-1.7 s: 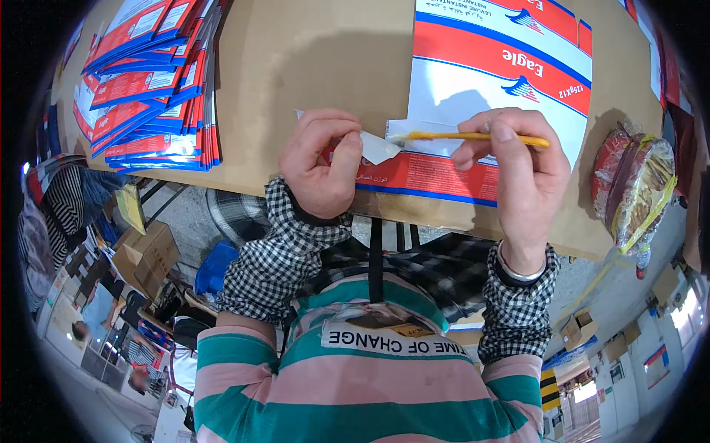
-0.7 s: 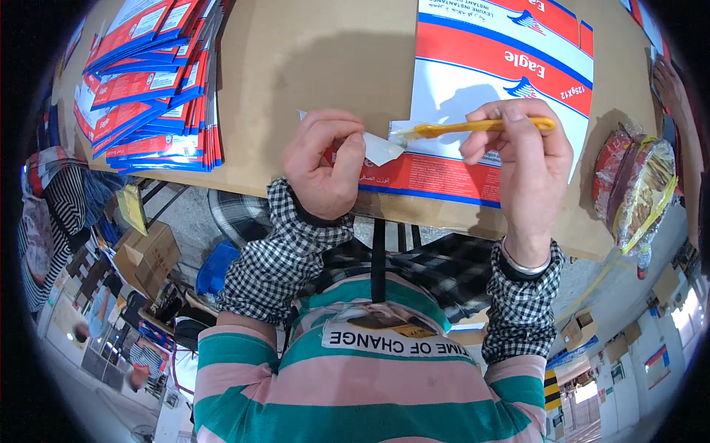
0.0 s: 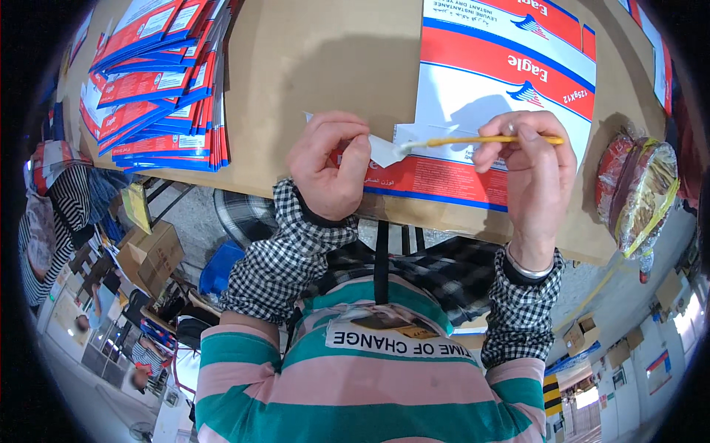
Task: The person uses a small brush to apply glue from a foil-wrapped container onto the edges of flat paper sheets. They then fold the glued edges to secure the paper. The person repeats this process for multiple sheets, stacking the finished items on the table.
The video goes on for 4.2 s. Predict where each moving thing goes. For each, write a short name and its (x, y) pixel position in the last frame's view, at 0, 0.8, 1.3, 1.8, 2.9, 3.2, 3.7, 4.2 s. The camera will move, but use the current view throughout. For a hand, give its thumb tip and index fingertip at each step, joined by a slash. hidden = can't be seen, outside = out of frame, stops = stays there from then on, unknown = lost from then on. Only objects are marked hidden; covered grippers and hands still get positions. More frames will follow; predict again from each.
yellow glue brush: (479, 140) (545, 178) (578, 303) (566, 329) (548, 359) (563, 373) (572, 357) (568, 362)
red, white and blue flat Eagle carton: (494, 105) (491, 102) (494, 83) (480, 88) (460, 124) (372, 100) hidden outside
left hand: (360, 136)/(361, 130) (384, 112)/(376, 103) (369, 77)/(370, 63) (425, 164)/(429, 192) (414, 190)/(428, 188) (314, 191)/(338, 175) unknown
right hand: (523, 129)/(508, 131) (614, 207)/(598, 193) (618, 330)/(607, 317) (598, 359)/(594, 346) (577, 382)/(573, 375) (587, 398)/(581, 393) (608, 394)/(603, 382) (613, 398)/(605, 385)

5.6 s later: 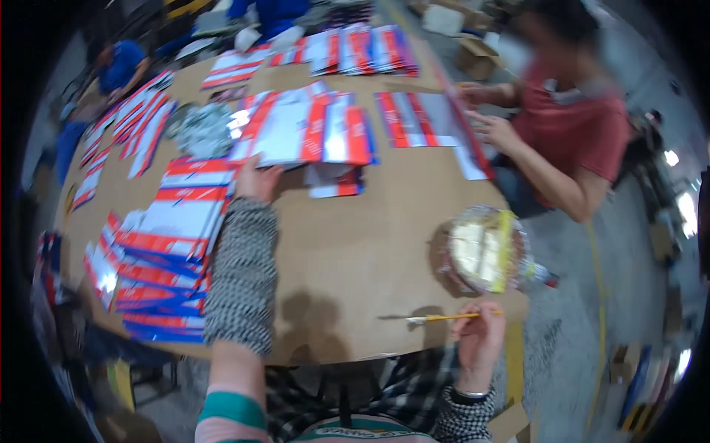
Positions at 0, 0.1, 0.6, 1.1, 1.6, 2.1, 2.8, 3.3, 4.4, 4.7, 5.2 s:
yellow glue brush: (449, 317) (453, 322) (483, 364) (498, 377) (487, 393) (487, 397) (498, 386) (502, 378) (489, 376) (486, 377) (505, 340)
red, white and blue flat Eagle carton: (294, 131) (293, 148) (330, 326) (344, 319) (349, 317) (329, 317) (343, 298) (363, 307) (384, 294) (382, 295) (377, 291)
small stack of flat Eagle cartons: (297, 135) (297, 152) (333, 330) (345, 322) (349, 320) (330, 321) (344, 300) (364, 309) (385, 298) stops
left hand: (256, 153)/(266, 153) (247, 170)/(255, 169) (301, 371)/(308, 363) (322, 391)/(324, 397) (306, 351)/(317, 345) (316, 366)/(324, 353) (370, 346)/(381, 341) (361, 359)/(361, 350) (325, 345)/(306, 297) (324, 340)/(307, 302) (318, 314)/(309, 314)
right hand: (489, 307)/(481, 307) (490, 312)/(482, 313) (525, 357)/(514, 356) (540, 375)/(528, 374) (534, 389)/(522, 389) (533, 393)/(521, 392) (539, 385)/(526, 386) (543, 379)/(529, 378) (533, 377)/(519, 376) (530, 376)/(515, 376) (545, 342)/(538, 336)

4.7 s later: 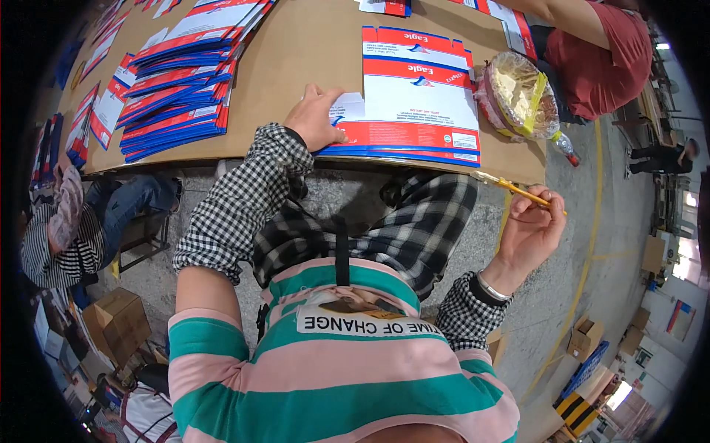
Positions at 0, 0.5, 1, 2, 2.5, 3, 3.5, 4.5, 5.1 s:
yellow glue brush: (518, 190) (540, 152) (515, 85) (534, 85) (540, 89) (424, 103) (402, 104) (410, 98) (416, 93)
red, white and blue flat Eagle carton: (413, 102) (408, 97) (409, 98) (409, 96) (411, 96) (406, 95) (409, 91) (417, 82) (421, 81)
left hand: (342, 136)/(333, 94) (343, 105)/(332, 107) (333, 106)/(328, 112) (329, 108)/(330, 107) (335, 104)/(331, 111) (335, 111)/(335, 111) (337, 116)/(337, 111) (344, 111)/(346, 105) (350, 107)/(350, 102)
right hand: (562, 203)/(548, 195) (579, 166)/(572, 159) (521, 73)/(520, 79) (549, 75)/(542, 79) (565, 85)/(557, 87) (462, 94)/(450, 94) (431, 90)/(421, 92) (439, 82)/(429, 85) (443, 79)/(434, 80)

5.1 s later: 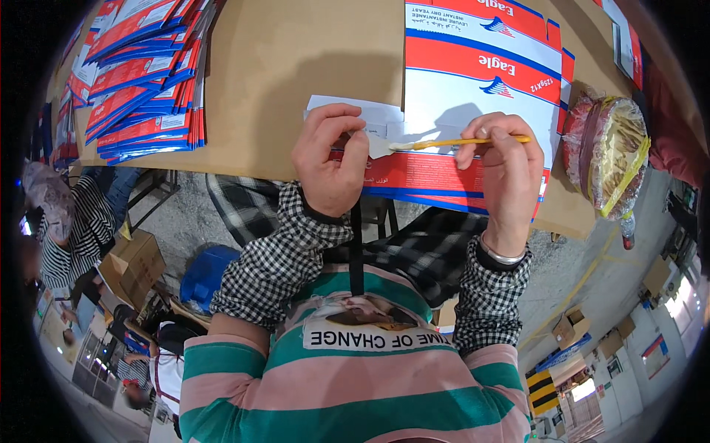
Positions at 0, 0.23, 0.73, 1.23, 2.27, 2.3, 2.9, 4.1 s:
yellow glue brush: (455, 142) (455, 143) (460, 142) (476, 136) (473, 135) (476, 135) (495, 131) (571, 304)
red, white and blue flat Eagle carton: (472, 107) (472, 107) (480, 108) (489, 107) (496, 109) (496, 110) (501, 116) (495, 141)
left hand: (358, 133)/(359, 125) (359, 133)/(359, 125) (361, 134)/(363, 125) (361, 134)/(364, 126) (364, 132)/(366, 126) (364, 132)/(366, 126) (370, 127)/(369, 121) (346, 141)/(309, 127)
right hand: (503, 130)/(488, 130) (503, 132)/(489, 132) (507, 131)/(493, 129) (520, 127)/(503, 124) (518, 122)/(499, 121) (519, 122)/(500, 121) (548, 127)/(525, 120) (609, 335)/(603, 317)

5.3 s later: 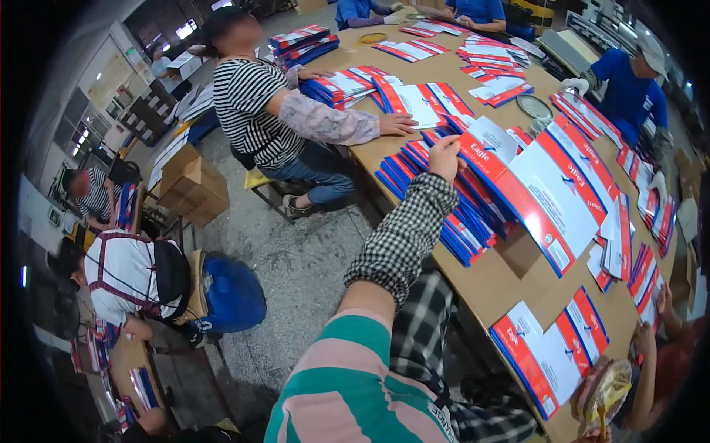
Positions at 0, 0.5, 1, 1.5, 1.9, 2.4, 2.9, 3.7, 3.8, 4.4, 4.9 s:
yellow glue brush: (602, 423) (616, 395) (609, 410) (605, 415) (602, 421) (597, 412) (590, 426) (577, 414) (582, 410) stops
red, white and blue flat Eagle carton: (546, 190) (513, 180) (511, 178) (507, 159) (519, 168) stops
left hand: (459, 141)/(461, 137) (445, 128)/(442, 130) (507, 190)/(504, 200) (494, 153)/(492, 159) (503, 158)/(497, 163) (518, 224)/(509, 228) (520, 322)/(525, 303) (513, 347)/(532, 315) (513, 343)/(532, 307) (515, 343)/(532, 310) (520, 345)/(534, 313)
right hand: (611, 440)/(611, 428) (628, 409)/(626, 398) (619, 427)/(619, 415) (617, 435)/(614, 425) (614, 438)/(611, 429) (607, 433)/(606, 426) outside/(596, 439) (590, 430)/(587, 421) stops

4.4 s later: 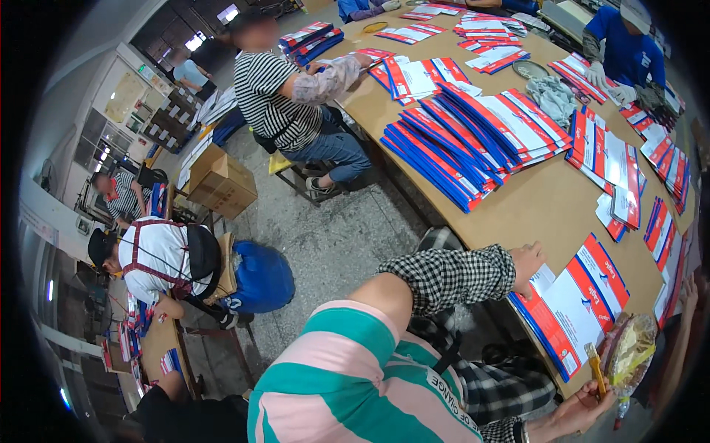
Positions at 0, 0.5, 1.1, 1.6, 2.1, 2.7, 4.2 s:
yellow glue brush: (597, 369) (596, 369) (594, 377) (590, 379) (593, 359) (598, 348) (596, 327)
left hand: (524, 296)/(539, 260) (529, 299)/(542, 263) (533, 298)/(550, 266) (530, 278)/(539, 262) (534, 276)/(541, 264) (548, 272)/(540, 266) (553, 280)/(547, 281)
right hand: (615, 392)/(608, 384) (612, 394)/(608, 382) (609, 402)/(606, 388) (604, 406)/(603, 398) (611, 383)/(607, 374) (616, 367)/(613, 360) (618, 343)/(609, 333)

